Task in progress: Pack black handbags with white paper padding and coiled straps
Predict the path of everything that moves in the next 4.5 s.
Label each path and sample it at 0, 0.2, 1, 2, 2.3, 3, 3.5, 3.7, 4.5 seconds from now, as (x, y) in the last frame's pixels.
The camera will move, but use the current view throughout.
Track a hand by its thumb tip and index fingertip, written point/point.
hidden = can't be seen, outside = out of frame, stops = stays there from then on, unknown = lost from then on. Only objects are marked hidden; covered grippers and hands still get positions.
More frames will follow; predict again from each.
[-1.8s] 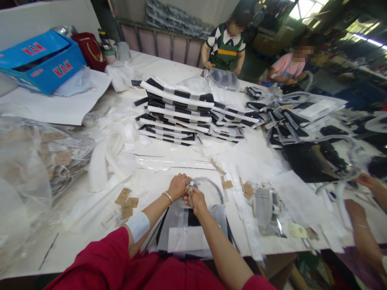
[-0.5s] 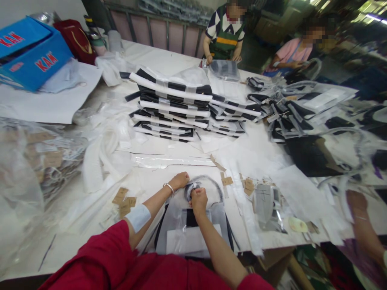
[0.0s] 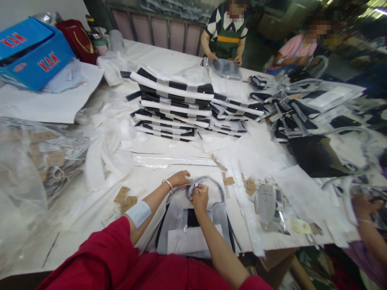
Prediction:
coiled gray wrapped strap: (195, 192) (197, 192) (194, 189) (185, 187) (185, 188) (185, 190) (185, 191) (185, 191) (186, 195)
right hand: (196, 188)/(199, 184) (198, 188)/(204, 180) (194, 188)/(203, 179) (186, 179)/(184, 181) (186, 180)/(185, 182) (187, 179)/(186, 178) (187, 180)/(186, 180) (187, 182)/(186, 180) (191, 182)/(188, 183)

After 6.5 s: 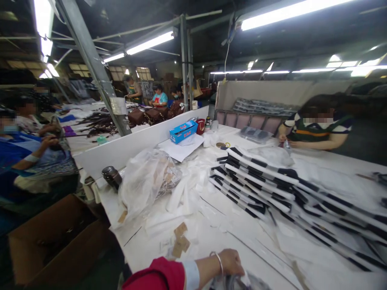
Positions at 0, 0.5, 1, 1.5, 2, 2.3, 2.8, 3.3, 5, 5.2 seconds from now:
black handbag wrapped in white paper: (233, 285) (233, 285) (233, 285) (233, 285) (233, 285) (233, 285) (233, 285) (233, 285) (233, 285) outside
coiled gray wrapped strap: (238, 283) (240, 289) (249, 288) outside (249, 281) (249, 278) (242, 270) (241, 269) (243, 269) (244, 273)
left hand: (244, 277)/(240, 272) (241, 277)/(236, 273) (248, 271)/(239, 272) (248, 272)/(240, 274) (245, 265)/(238, 270) (243, 264)/(238, 268) (241, 263)/(237, 267) (242, 261)/(237, 267) (239, 248)/(236, 267) unknown

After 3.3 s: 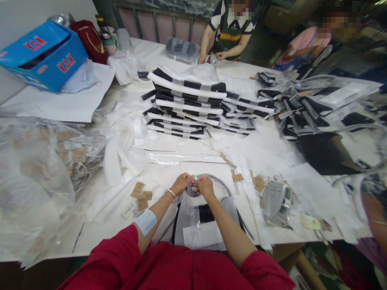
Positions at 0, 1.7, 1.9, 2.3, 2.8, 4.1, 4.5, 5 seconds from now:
black handbag wrapped in white paper: (207, 224) (207, 224) (207, 225) (214, 215) (218, 220) (216, 224) stops
coiled gray wrapped strap: (193, 188) (195, 188) (195, 190) (212, 181) (209, 185) stops
brown hang tag with string: hidden hidden hidden hidden hidden (138, 210) (166, 199) (182, 208)
right hand: (194, 180)/(197, 181) (204, 186)/(205, 172) (199, 185)/(197, 173) (213, 175)/(212, 164) (249, 213)/(253, 212) (242, 203)/(244, 193) (201, 201)/(201, 188) (190, 206)/(189, 199)

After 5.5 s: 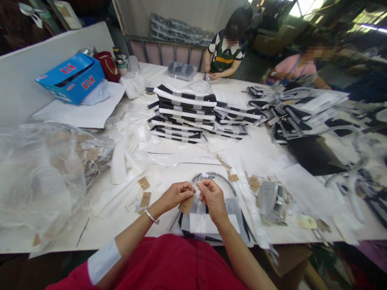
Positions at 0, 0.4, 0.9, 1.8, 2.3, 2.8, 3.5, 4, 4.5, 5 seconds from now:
brown hang tag with string: (186, 203) (193, 200) (186, 198) (183, 196) (182, 203) (202, 202) (200, 201) (195, 197) (184, 191) (182, 192)
left hand: (195, 194)/(193, 195) (196, 192)/(193, 194) (192, 188)/(191, 191) (191, 185)/(189, 190) (193, 195)/(189, 200) (188, 187)/(187, 187) (190, 187)/(193, 188) (184, 190)/(187, 191) (183, 184)/(182, 190) (183, 180)/(180, 187)
right hand: (198, 183)/(199, 186) (211, 185)/(212, 187) (212, 183)/(212, 188) (207, 185)/(207, 190) (205, 198)/(205, 200) (195, 189)/(196, 187) (192, 190)/(192, 189) (191, 187)/(192, 190) (187, 193)/(188, 188) (185, 192)/(188, 194)

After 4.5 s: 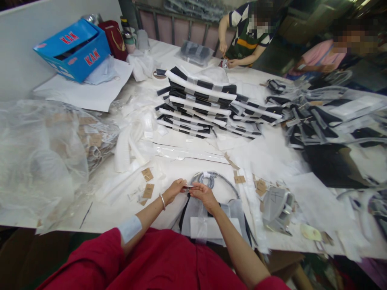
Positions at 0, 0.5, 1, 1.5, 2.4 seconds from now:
black handbag wrapped in white paper: (213, 221) (213, 221) (213, 221) (213, 221) (210, 195)
coiled gray wrapped strap: (207, 180) (207, 180) (207, 180) (207, 180) (217, 165)
brown hang tag with string: (188, 188) (186, 188) (187, 192) (186, 188) (197, 163)
left hand: (188, 181)/(186, 186) (188, 177)/(184, 183) (189, 176)/(186, 182) (187, 179)/(185, 183) (199, 162)/(198, 163)
right hand: (192, 191)/(193, 185) (190, 189)/(193, 192) (186, 188)/(187, 191) (185, 187)/(188, 191) (199, 163)/(198, 159)

